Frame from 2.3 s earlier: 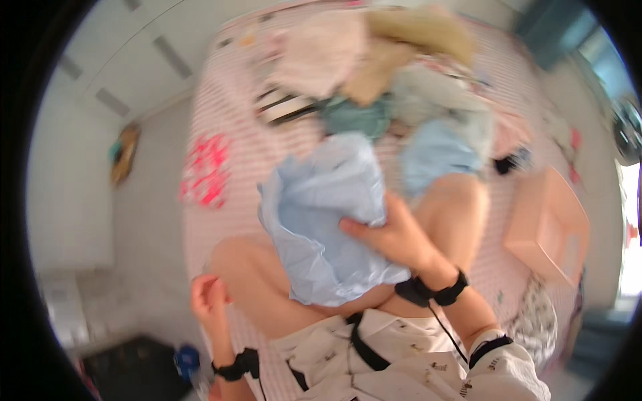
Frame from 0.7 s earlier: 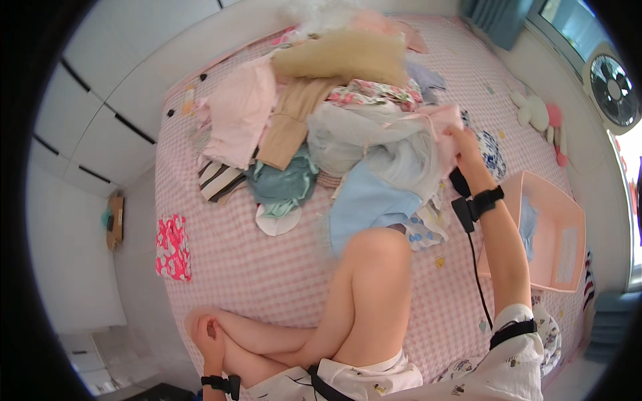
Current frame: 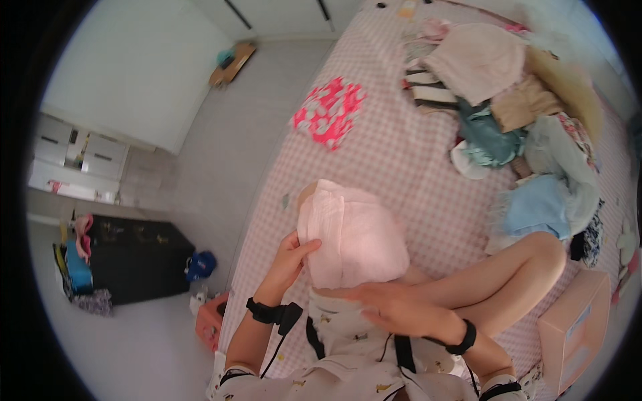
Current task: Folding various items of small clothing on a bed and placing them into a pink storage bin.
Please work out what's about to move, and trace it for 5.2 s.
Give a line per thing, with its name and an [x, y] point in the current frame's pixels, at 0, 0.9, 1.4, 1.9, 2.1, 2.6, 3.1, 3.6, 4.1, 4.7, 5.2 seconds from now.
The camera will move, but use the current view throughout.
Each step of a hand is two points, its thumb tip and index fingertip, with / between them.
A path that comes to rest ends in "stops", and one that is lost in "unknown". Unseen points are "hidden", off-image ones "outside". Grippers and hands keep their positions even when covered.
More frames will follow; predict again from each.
small pink dress: [353, 236] [340, 210] [341, 228] [334, 242] [331, 242] [330, 242] [333, 240] [274, 169] [342, 241] stops
left hand: [318, 239]/[322, 228] [231, 233]/[238, 223] [278, 278]/[275, 267] [297, 249]/[291, 241] [292, 255]/[284, 255] [296, 242]/[299, 216] [300, 286]/[298, 281] [161, 236]/[156, 229] [285, 330]/[286, 321] [274, 298]/[279, 294] [268, 265]/[261, 253]
right hand: [370, 318]/[350, 301] [456, 224]/[452, 216] [405, 246]/[406, 236] [323, 216]/[304, 209] [332, 219]/[325, 214] [369, 237]/[358, 231] [365, 260]/[350, 252] [456, 126]/[445, 107] [437, 283]/[437, 281] [419, 224]/[413, 219] [404, 203]/[397, 195]

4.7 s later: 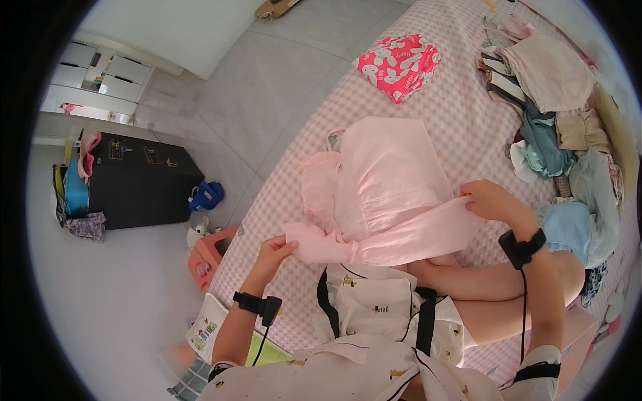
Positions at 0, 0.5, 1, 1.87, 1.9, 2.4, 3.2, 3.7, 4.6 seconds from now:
small pink dress: [386, 195] [385, 194] [393, 198] [381, 209] [380, 210] [381, 208] [330, 192] [384, 204] [418, 204]
left hand: [296, 243]/[300, 239] [298, 205]/[293, 190] [335, 186]/[344, 172] [298, 243]/[292, 235] [295, 241]/[289, 234] [281, 245]/[283, 237] [235, 190]/[217, 176] [320, 192]/[310, 177] [385, 187]/[379, 161]
right hand: [469, 206]/[464, 200] [459, 180]/[455, 170] [413, 142]/[401, 128] [427, 210]/[418, 198] [420, 208]/[411, 193] [400, 226]/[400, 191] [352, 247]/[357, 213] [459, 201]/[452, 191] [445, 221]/[453, 201]

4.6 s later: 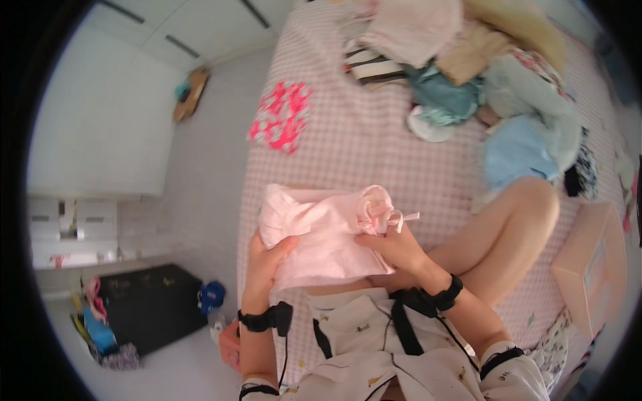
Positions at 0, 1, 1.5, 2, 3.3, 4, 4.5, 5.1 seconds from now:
small pink dress: [326, 236] [519, 297] stops
blue dress with white tulle skirt: [530, 128] [530, 128] [477, 67] [321, 226] [359, 196] [344, 204] [344, 202] [348, 198]
left hand: [294, 237]/[285, 217] [299, 212]/[297, 197] [313, 244]/[308, 224] [255, 294]/[270, 284] [281, 276]/[296, 276] [284, 290]/[276, 270] [276, 285]/[266, 268] [288, 261]/[282, 245]
right hand: [355, 237]/[361, 213] [544, 190]/[545, 186] [431, 95]/[450, 64] [346, 211]/[347, 182] [408, 198]/[403, 173] [392, 260]/[375, 220] [415, 236]/[404, 223] [445, 208]/[424, 192]

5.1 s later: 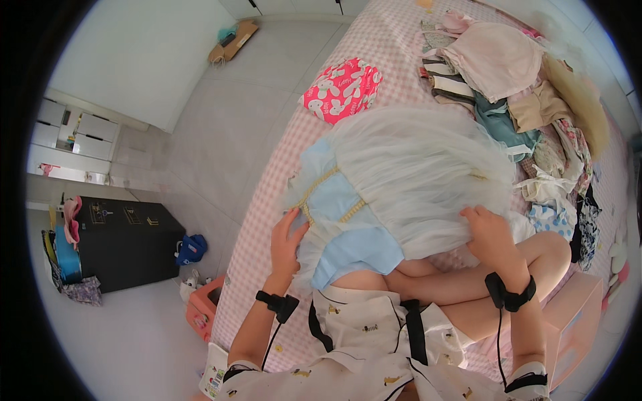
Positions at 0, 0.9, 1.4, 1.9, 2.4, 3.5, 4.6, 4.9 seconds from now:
blue dress with white tulle skirt: [391, 195] [579, 165] [379, 182] [376, 179] [366, 190] [371, 208] [374, 204] [383, 218]
left hand: [305, 238]/[306, 221] [369, 203]/[385, 169] [266, 221]/[286, 216] [264, 250]/[270, 238] [265, 255]/[271, 248] [268, 283]/[268, 266] [272, 273]/[273, 258] [257, 304]/[258, 286]

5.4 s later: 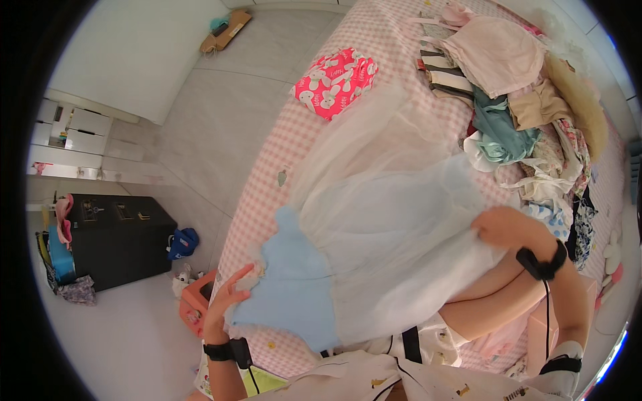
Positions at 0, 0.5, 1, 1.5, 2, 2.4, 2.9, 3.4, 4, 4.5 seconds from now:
blue dress with white tulle skirt: [366, 236] [368, 226] [378, 214] [390, 201] [396, 209] [404, 209] [400, 210] [402, 214] [401, 221] [400, 222]
left hand: [251, 292]/[253, 272] [263, 272]/[268, 279] [310, 222]/[309, 198] [423, 181]/[422, 181] [404, 178]/[405, 175] [392, 170]/[399, 171] [395, 168]/[407, 172] [392, 167]/[401, 169] [426, 198]/[423, 182] [415, 179]/[421, 176]
right hand: [482, 232]/[475, 232] [397, 208]/[393, 179] [460, 164]/[468, 155] [423, 218]/[422, 211] [435, 183]/[438, 176] [458, 151]/[452, 156] [466, 146]/[458, 150] [434, 186]/[434, 178] [445, 157]/[438, 163] [443, 158]/[438, 164]

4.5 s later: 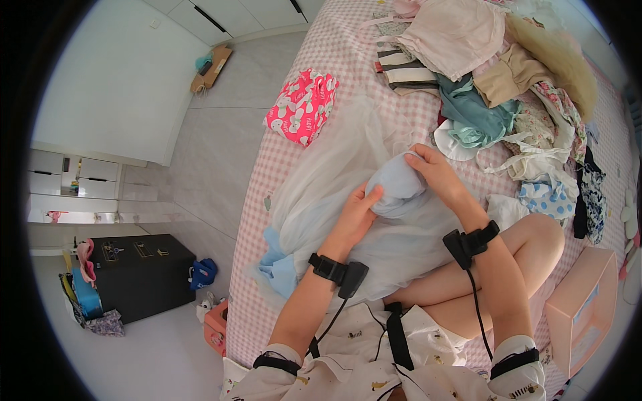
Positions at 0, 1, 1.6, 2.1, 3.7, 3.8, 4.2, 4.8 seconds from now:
blue dress with white tulle skirt: [373, 229] [371, 223] [371, 221] [359, 222] [378, 219] [377, 218] [363, 225] [354, 227]
left hand: [379, 184]/[390, 179] [372, 184]/[375, 180] [360, 215]/[345, 219] [285, 243]/[278, 245] [320, 201]/[315, 165] [329, 197]/[326, 157] [269, 261]/[248, 222] [295, 307]/[294, 297]
right hand: [406, 157]/[404, 163] [442, 141]/[441, 143] [447, 135]/[441, 123] [434, 176]/[429, 173] [328, 289]/[315, 276] [329, 280]/[317, 265] [436, 165]/[443, 136] [406, 292]/[397, 284]

